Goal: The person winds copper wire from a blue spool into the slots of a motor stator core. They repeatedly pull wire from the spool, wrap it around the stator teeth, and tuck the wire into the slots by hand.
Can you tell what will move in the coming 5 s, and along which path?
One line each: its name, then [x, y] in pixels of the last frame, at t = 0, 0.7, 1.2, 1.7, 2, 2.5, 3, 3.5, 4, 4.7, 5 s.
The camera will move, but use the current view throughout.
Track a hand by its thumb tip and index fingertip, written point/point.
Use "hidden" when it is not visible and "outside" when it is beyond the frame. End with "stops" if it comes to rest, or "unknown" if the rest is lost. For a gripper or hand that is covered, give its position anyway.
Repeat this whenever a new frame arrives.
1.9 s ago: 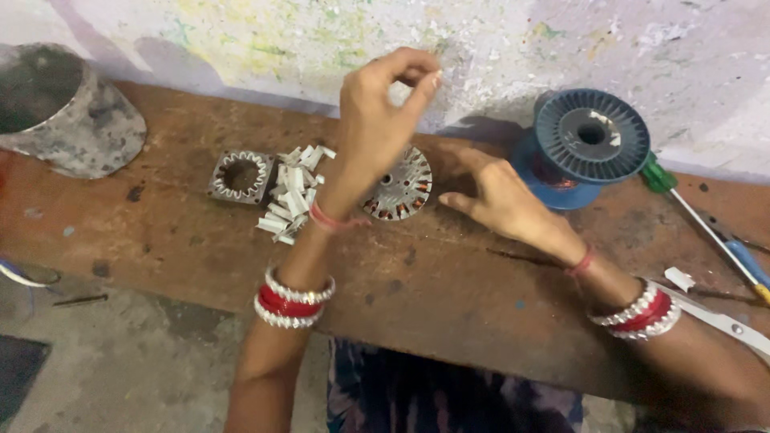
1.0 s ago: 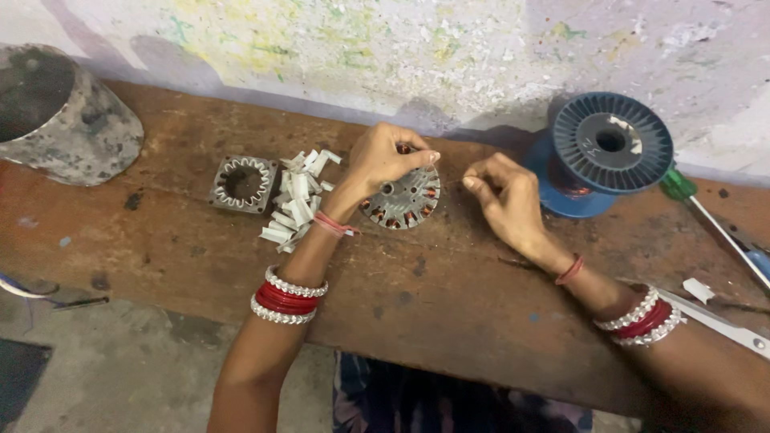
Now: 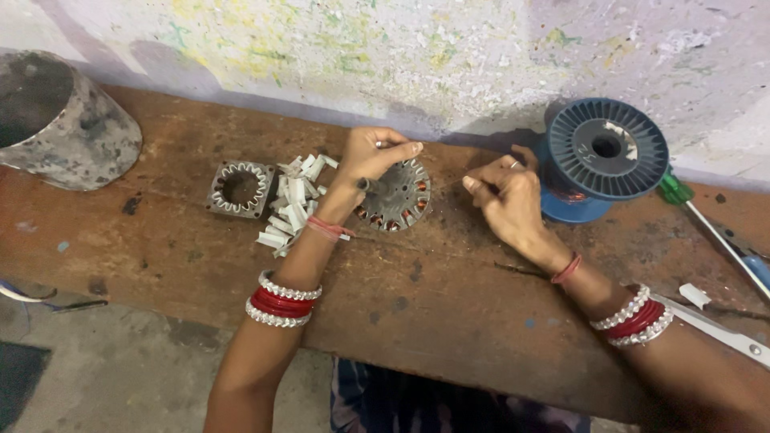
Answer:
right hand: [468, 180]/[468, 181] [442, 199]/[438, 185] [461, 176]/[464, 175] [450, 193]/[442, 168] [443, 192]/[440, 181] [475, 167]/[472, 162] [438, 200]/[432, 181] [452, 180]/[455, 178] [470, 176]/[472, 143] [455, 182]/[457, 180] [473, 167]/[470, 157]

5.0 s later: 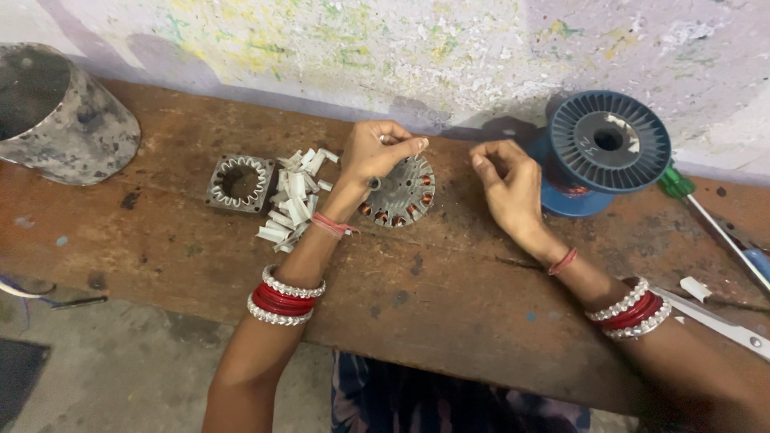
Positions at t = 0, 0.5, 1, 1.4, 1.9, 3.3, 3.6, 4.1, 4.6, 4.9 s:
left hand: [423, 144]/[416, 145] [421, 143]/[415, 144] [421, 143]/[416, 144] [423, 144]/[416, 143] [422, 143]/[416, 143] [423, 146]/[417, 148] [420, 145]/[416, 146] [418, 140]/[412, 145] [517, 122]/[509, 82] [588, 216]/[550, 92]
right hand: [479, 159]/[476, 149] [447, 183]/[445, 172] [453, 185]/[449, 177] [486, 149]/[483, 142] [447, 189]/[444, 170] [471, 178]/[468, 170] [485, 170]/[482, 161] [473, 177]/[475, 171] [585, 105]/[633, 42] [557, 148]/[603, 75]

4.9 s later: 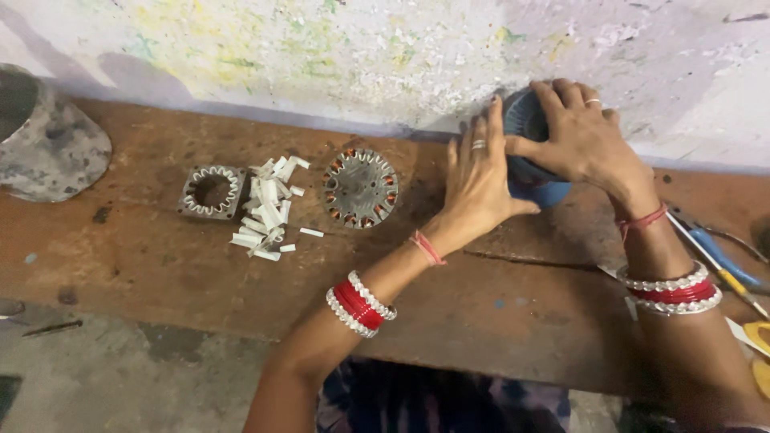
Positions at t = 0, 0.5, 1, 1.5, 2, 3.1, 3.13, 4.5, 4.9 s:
blue spool of copper wire: [547, 144] [552, 146] [592, 129] [558, 139] [531, 131] [525, 137] [525, 139] [541, 155] [541, 155]
left hand: [539, 209]/[492, 98] [501, 194]/[491, 166] [489, 154]/[491, 150] [501, 154]/[502, 148] [455, 132]/[468, 134] [443, 115]/[433, 98] [445, 114]/[435, 96] [395, 167]/[388, 162] [393, 168]/[387, 163]
right hand: [506, 149]/[543, 82] [511, 173]/[541, 88] [692, 76]/[592, 52] [535, 154]/[556, 71] [601, 76]/[533, 78] [572, 103]/[576, 75] [574, 105]/[576, 80] [409, 190]/[409, 184] [412, 182]/[412, 175]

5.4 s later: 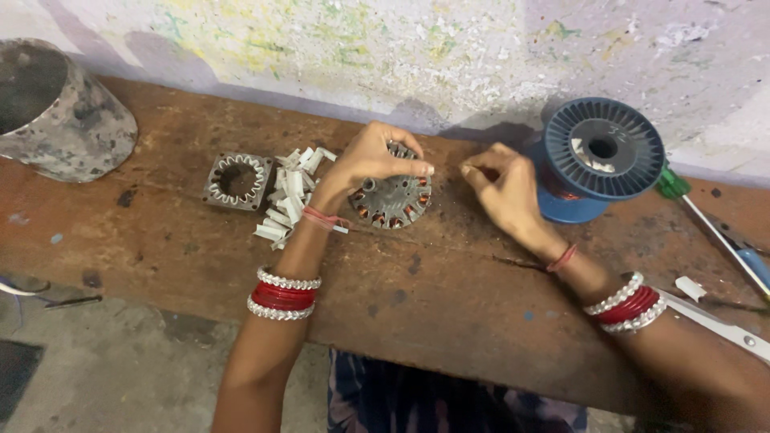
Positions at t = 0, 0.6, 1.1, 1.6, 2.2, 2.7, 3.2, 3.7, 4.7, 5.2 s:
right hand: [468, 167]/[467, 153] [442, 191]/[439, 178] [462, 171]/[466, 169] [464, 182]/[457, 144] [447, 176]/[447, 170] [471, 166]/[469, 164] [449, 189]/[447, 153] [447, 177]/[447, 170] [439, 199]/[421, 182] [453, 192]/[440, 172]

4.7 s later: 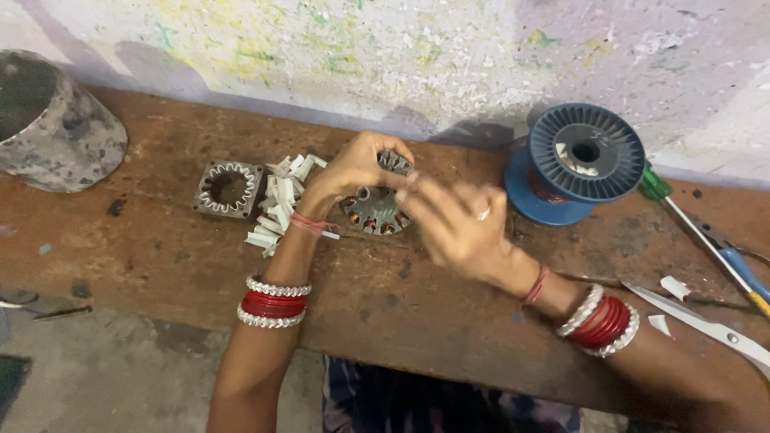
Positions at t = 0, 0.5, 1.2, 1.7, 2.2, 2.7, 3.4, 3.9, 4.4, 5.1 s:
right hand: [425, 204]/[407, 187] [440, 197]/[427, 178] [428, 190]/[429, 186] [436, 187]/[434, 192] [438, 179]/[420, 164] [437, 189]/[445, 189] [441, 181]/[459, 200] [438, 181]/[426, 154] [441, 185]/[449, 185] [456, 162]/[435, 163]

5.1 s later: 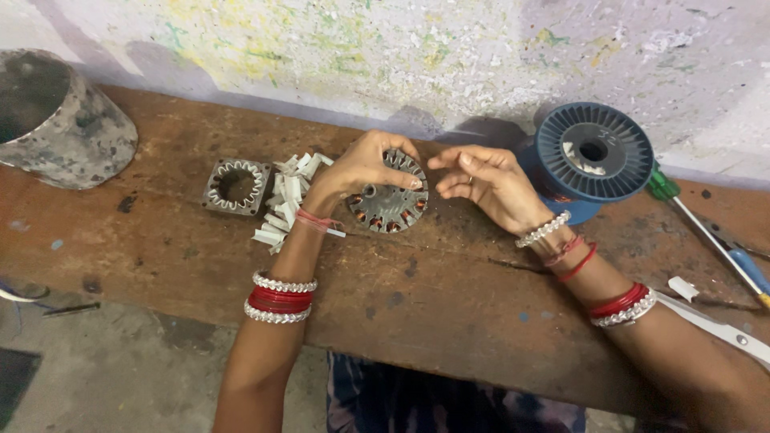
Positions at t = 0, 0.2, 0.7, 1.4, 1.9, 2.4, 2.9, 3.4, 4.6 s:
blue spool of copper wire: [586, 161] [586, 161] [586, 161] [586, 161] [586, 161] [586, 161] [586, 161] [586, 161] [576, 111]
left hand: [416, 187]/[418, 164] [416, 188]/[419, 165] [415, 186]/[419, 165] [416, 189]/[420, 164] [418, 188]/[420, 167] [420, 148]/[424, 138] [536, 197]/[524, 121] [536, 218]/[523, 194] [514, 172]/[536, 179]
right hand: [464, 159]/[444, 159] [441, 179]/[432, 163] [457, 192]/[442, 186] [449, 176]/[435, 175] [445, 182]/[441, 172] [478, 177]/[475, 168] [521, 181]/[515, 167] [589, 151]/[578, 137] [557, 141]/[630, 34]

